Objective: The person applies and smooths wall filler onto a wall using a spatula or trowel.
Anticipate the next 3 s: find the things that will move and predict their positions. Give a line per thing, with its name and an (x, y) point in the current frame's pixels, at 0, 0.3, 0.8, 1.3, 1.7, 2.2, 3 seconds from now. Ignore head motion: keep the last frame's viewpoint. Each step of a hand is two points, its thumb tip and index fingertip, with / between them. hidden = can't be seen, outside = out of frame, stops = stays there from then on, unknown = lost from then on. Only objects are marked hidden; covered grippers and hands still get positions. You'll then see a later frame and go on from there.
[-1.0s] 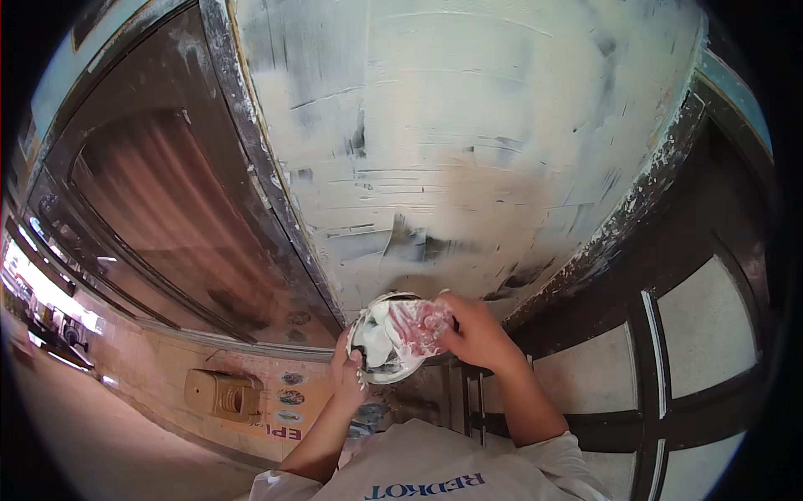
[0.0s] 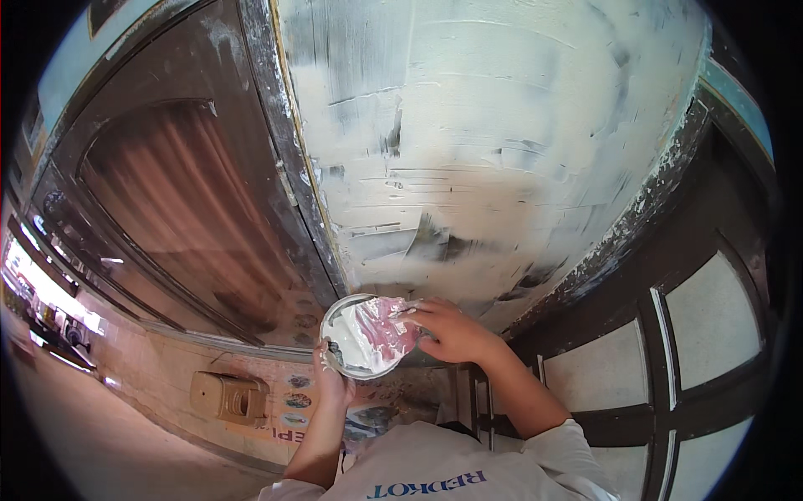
round white filler tub: (363, 336) (365, 335) (383, 330) (386, 339) (385, 341) (392, 346) (374, 317)
pink putty scraper: (386, 324) (395, 323) (420, 303) (442, 245) (435, 251) (445, 248) (428, 331)
left hand: (324, 342)/(338, 328) (325, 340)/(339, 326) (338, 335)/(354, 320) (343, 343)/(358, 331) (342, 345)/(357, 332) (349, 346)/(362, 334) (337, 328)/(344, 308)
right hand: (424, 339)/(402, 318) (428, 332)/(409, 315) (450, 316)/(446, 304) (471, 256)/(480, 258) (466, 261)/(472, 258) (470, 259)/(476, 254) (453, 355)/(442, 340)

